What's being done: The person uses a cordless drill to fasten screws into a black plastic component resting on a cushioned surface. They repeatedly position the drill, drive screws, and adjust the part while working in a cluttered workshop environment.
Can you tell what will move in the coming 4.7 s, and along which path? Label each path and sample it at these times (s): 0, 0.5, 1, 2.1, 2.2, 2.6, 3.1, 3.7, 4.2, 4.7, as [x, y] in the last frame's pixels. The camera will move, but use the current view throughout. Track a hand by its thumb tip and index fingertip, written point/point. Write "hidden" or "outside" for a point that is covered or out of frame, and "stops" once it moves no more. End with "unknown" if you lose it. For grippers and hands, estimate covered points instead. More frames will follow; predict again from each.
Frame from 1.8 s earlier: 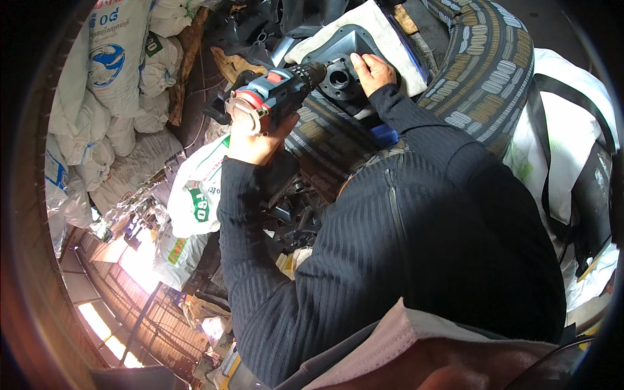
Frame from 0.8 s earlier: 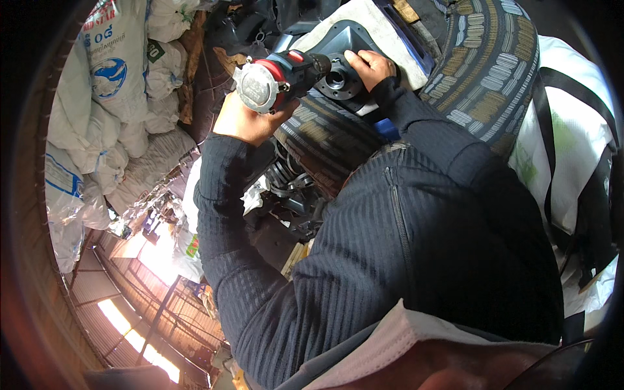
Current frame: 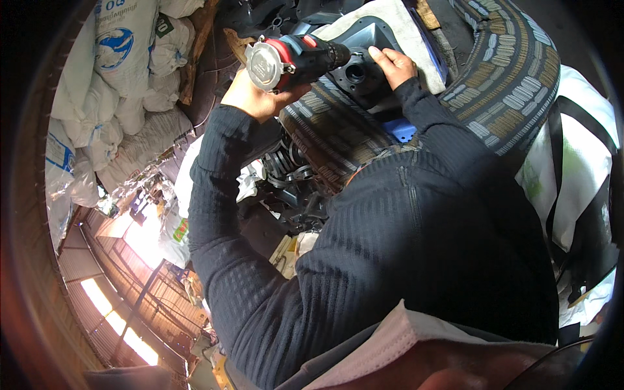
blue and red cordless drill: [293, 61] [279, 88] [287, 90] [285, 92] [286, 89] [289, 76] [311, 60] [310, 75] [320, 84] [306, 106]
black plastic speaker horn: [364, 58] [359, 60] [360, 61] [354, 56] [354, 54] [357, 51] [367, 48] [367, 46] [367, 45] [370, 57]
left hand: [305, 91]/[294, 62] [296, 113]/[287, 85] [303, 117]/[293, 85] [301, 121]/[289, 91] [302, 119]/[291, 89] [303, 105]/[292, 76] [318, 89]/[310, 69] [310, 96]/[306, 79] [315, 105]/[319, 74] [327, 136]/[317, 116]
right hand: [370, 51]/[382, 66] [374, 49]/[387, 64] [375, 52]/[389, 65] [371, 48]/[368, 43] [371, 46]/[369, 43] [372, 46]/[368, 43] [367, 49]/[363, 46] [365, 48]/[363, 46] [368, 60]/[362, 51] [400, 30]/[374, 28]

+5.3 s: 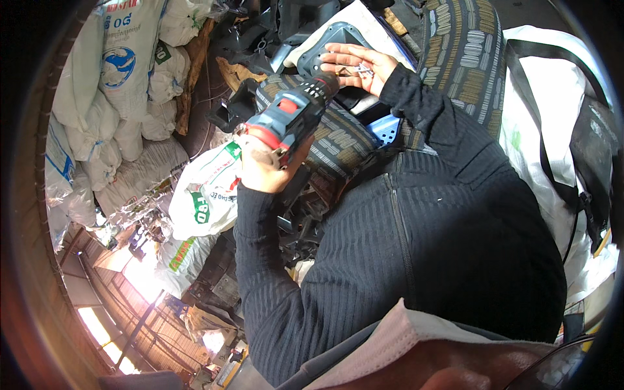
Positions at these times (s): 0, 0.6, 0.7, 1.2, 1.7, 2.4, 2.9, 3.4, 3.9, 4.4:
blue and red cordless drill: [288, 117] [283, 143] [289, 153] [283, 115] [292, 123] [290, 121] [304, 118] [293, 119] [283, 121] [276, 126]
handful of small silver screws: [363, 70] hidden hidden hidden hidden [380, 67] [369, 74] [366, 75] [361, 82] hidden
left hand: [307, 141]/[297, 122] [294, 161]/[288, 146] [297, 167]/[290, 147] [294, 135]/[287, 115] [293, 140]/[286, 125] [305, 136]/[300, 120] [325, 143]/[316, 123] [315, 141]/[306, 125] [305, 145]/[296, 131] [297, 152]/[289, 141]
right hand: [350, 47]/[326, 53] [341, 84]/[329, 86] [341, 90]/[332, 91] [342, 56]/[348, 62] [340, 59]/[351, 73] [370, 47]/[357, 46] [363, 60]/[339, 48] [355, 57]/[337, 52] [347, 67]/[333, 60] [350, 80]/[330, 69]

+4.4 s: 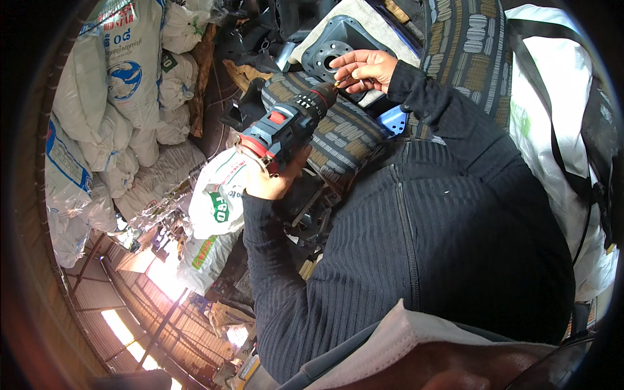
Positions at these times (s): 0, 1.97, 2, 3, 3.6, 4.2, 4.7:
blue and red cordless drill: [284, 127] [319, 112] [319, 113] [350, 165] stops
black plastic speaker horn: [340, 51] [342, 49] [342, 51] [223, 143] [257, 113] [258, 120] [258, 120]
left hand: [304, 151]/[296, 141] [319, 130]/[321, 104] [320, 127]/[322, 103] [235, 134]/[242, 131] [259, 137]/[255, 144] [302, 92]/[297, 97] [301, 89]/[296, 91]
right hand: [353, 75]/[332, 66] [340, 54]/[353, 72] [340, 54]/[354, 71] [276, 31]/[276, 38] [334, 23]/[350, 14] [340, 21]/[350, 11] [343, 17]/[353, 10]

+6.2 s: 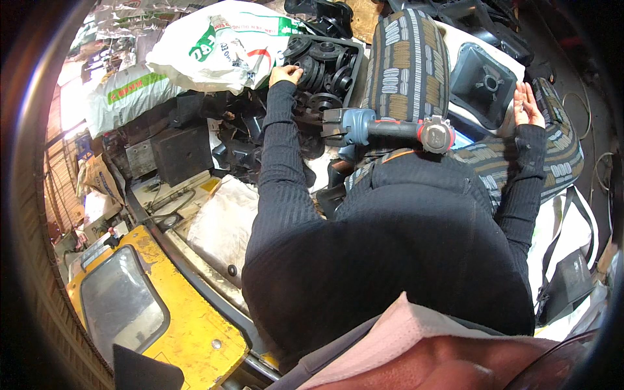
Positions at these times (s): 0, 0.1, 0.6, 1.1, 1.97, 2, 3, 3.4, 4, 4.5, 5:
blue and red cordless drill: [405, 132] [405, 132] [405, 132] [423, 117] [446, 68] [446, 68] [429, 72] [427, 70] [441, 45] [459, 33] [471, 36]
black plastic speaker horn: [483, 83] [483, 83] [492, 92] [536, 101] [536, 101] [536, 101] [536, 101] [536, 101] [519, 94] [518, 92] [501, 87]
round black flange with holes: [307, 73] [307, 69] [502, 85] [505, 84] [505, 84] [505, 84] [505, 84] [505, 84] [489, 82] [490, 77] [480, 80]
handful of small silver screws: [522, 105] [521, 105] [520, 104] [518, 104] [504, 105] [504, 105] hidden hidden hidden hidden hidden
left hand: [300, 72]/[294, 69] [301, 67]/[296, 65] [483, 86]/[486, 78] [414, 98]/[425, 86] [451, 102]/[449, 86] [450, 102]/[449, 86] [434, 98]/[434, 87] [429, 102]/[438, 73] [433, 69]/[446, 46] [451, 59]/[462, 40] [466, 59]/[470, 33]
right hand: [525, 101]/[523, 84] [526, 102]/[527, 86] [525, 98]/[525, 86] [525, 91]/[521, 80] [508, 87]/[488, 76] [508, 86]/[487, 76] [495, 91]/[480, 80] [500, 84]/[483, 76] [492, 72]/[488, 89] [496, 73]/[487, 88] [484, 84]/[482, 100]

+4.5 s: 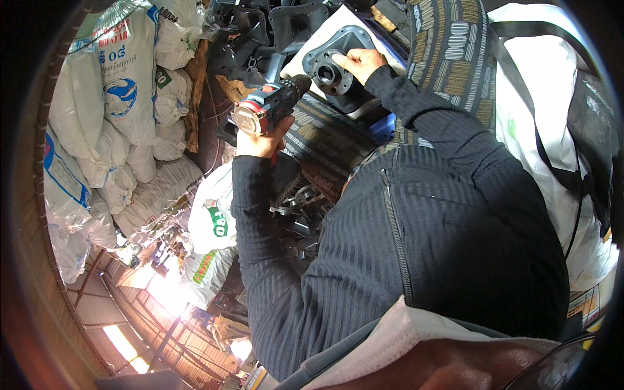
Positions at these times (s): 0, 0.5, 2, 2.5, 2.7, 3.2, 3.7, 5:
blue and red cordless drill: [268, 105] [274, 92] [311, 134] [338, 145] [311, 150] [291, 132] [295, 119] [317, 136]
left hand: [290, 124]/[278, 101] [293, 109]/[275, 86] [333, 153]/[321, 138] [336, 153]/[323, 119] [321, 160]/[318, 140] [307, 152]/[288, 131] [296, 138]/[292, 120] [337, 154]/[327, 138]
right hand: [332, 58]/[350, 69] [347, 68]/[366, 73] [361, 56]/[347, 49] [360, 61]/[348, 60] [365, 61]/[357, 68] [344, 62]/[359, 72] [343, 65]/[360, 76] [364, 67]/[351, 51]

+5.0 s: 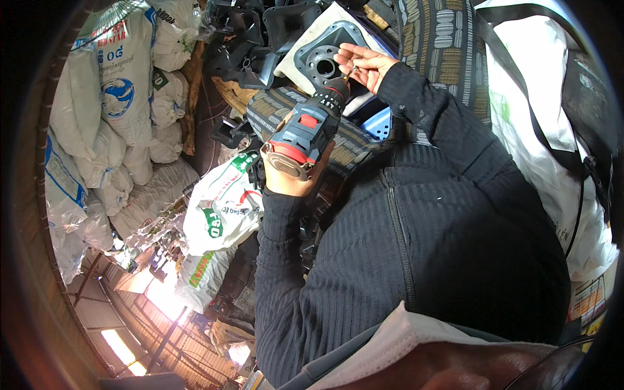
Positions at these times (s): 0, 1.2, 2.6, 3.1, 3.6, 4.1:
blue and red cordless drill: [306, 129] [331, 133] [293, 119] [293, 98] [313, 108] [298, 107]
left hand: [326, 146]/[316, 130] [336, 145]/[317, 104] [313, 142]/[302, 126] [304, 121]/[294, 107] [309, 126]/[310, 97] [320, 130]/[307, 113]
right hand: [354, 61]/[341, 47] [353, 60]/[346, 49] [339, 42]/[342, 48] [326, 53]/[342, 67] [328, 56]/[343, 70] [355, 55]/[346, 41]

